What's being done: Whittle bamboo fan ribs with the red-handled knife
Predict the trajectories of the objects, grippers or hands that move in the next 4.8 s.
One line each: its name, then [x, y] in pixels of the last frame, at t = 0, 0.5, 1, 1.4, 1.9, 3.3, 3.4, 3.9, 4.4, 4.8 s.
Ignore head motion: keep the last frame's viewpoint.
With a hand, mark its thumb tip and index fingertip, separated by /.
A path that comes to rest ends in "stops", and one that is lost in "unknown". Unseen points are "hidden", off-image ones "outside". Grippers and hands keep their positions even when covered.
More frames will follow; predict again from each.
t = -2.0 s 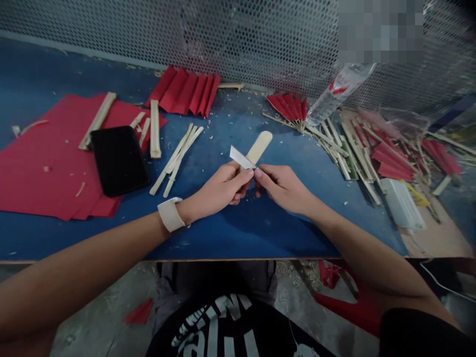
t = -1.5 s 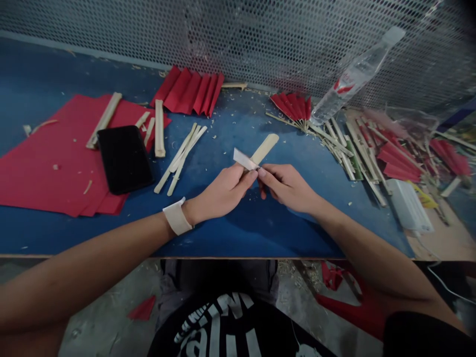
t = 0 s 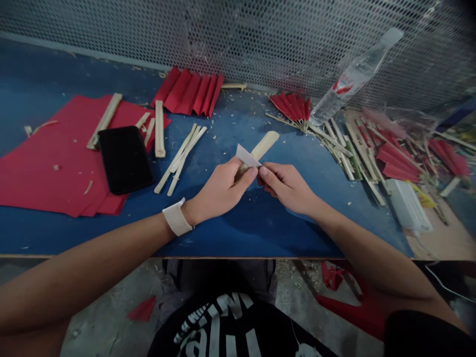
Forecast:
left hand: [259, 168]/[249, 178] [256, 170]/[257, 175] [256, 169]/[250, 178] [257, 168]/[246, 179] [259, 168]/[249, 172] [258, 169]/[254, 180] [257, 169]/[251, 181] [259, 168]/[247, 179] [259, 171]/[262, 175] [258, 170]/[252, 182]

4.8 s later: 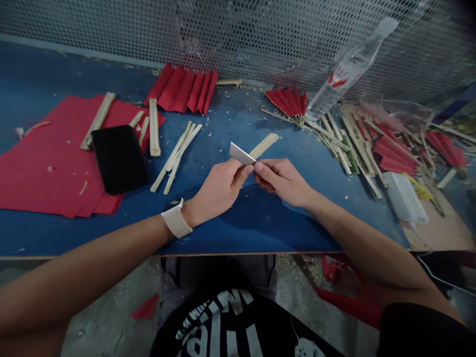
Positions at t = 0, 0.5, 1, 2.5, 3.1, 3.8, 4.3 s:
flat bamboo strip with rounded tip: [256, 153] [254, 153] [253, 155] [252, 158] [248, 160] stops
left hand: [253, 166]/[247, 178] [253, 165]/[235, 183] [255, 167]/[248, 176] [253, 168]/[245, 179] [258, 165]/[233, 179] unknown

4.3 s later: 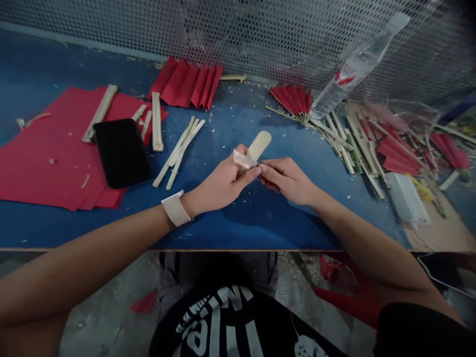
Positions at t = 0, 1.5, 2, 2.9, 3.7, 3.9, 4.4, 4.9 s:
flat bamboo strip with rounded tip: [253, 153] [252, 154] [254, 140] [226, 132] [271, 153] [273, 156] [262, 145] [252, 140]
red-handled knife: [259, 166] [263, 156] [268, 155] [307, 149] [287, 166] [284, 170] [286, 152] [258, 158]
left hand: [267, 167]/[247, 177] [262, 159]/[260, 159] [258, 152]/[254, 155] [241, 155]/[236, 150] [255, 178]/[254, 177] [259, 181]/[258, 179] [260, 165]/[253, 166] [251, 162]/[245, 155]
right hand: [256, 166]/[266, 185] [262, 156]/[268, 177] [268, 153]/[265, 174] [268, 162]/[280, 174] [265, 169]/[272, 166] [266, 170]/[273, 171] [268, 155]/[273, 164] [257, 162]/[268, 172]

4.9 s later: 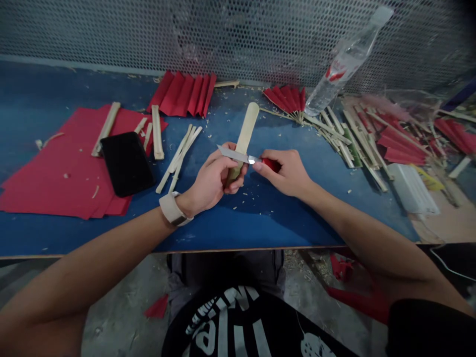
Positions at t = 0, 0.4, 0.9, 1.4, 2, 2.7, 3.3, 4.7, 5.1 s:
flat bamboo strip with rounded tip: [243, 143] [245, 138] [246, 137] [245, 137] [245, 135] [245, 135] [242, 138] [250, 138] [249, 134]
left hand: [244, 163]/[239, 158] [254, 167]/[242, 162] [256, 160]/[241, 167] [256, 156]/[243, 169] [260, 165]/[238, 163] [254, 158]/[239, 167] [255, 155]/[236, 182] [262, 170]/[256, 165] [256, 161]/[255, 154]

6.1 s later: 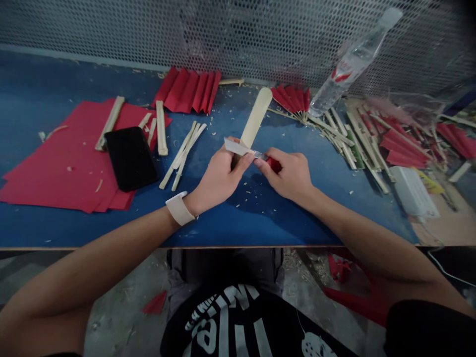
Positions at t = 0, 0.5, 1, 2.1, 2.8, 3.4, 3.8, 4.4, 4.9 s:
left hand: [257, 150]/[245, 162] [262, 158]/[254, 155] [264, 157]/[249, 158] [263, 163]/[253, 158] [264, 159]/[247, 159] [263, 161]/[249, 159] [265, 163]/[254, 159] [267, 160]/[255, 156] [262, 155]/[251, 162]
right hand: [253, 159]/[266, 168] [255, 161]/[271, 170] [255, 161]/[271, 171] [258, 168]/[274, 174] [254, 163]/[267, 171] [256, 164]/[267, 169] [258, 167]/[270, 173] [256, 164]/[267, 171] [256, 162]/[270, 169]

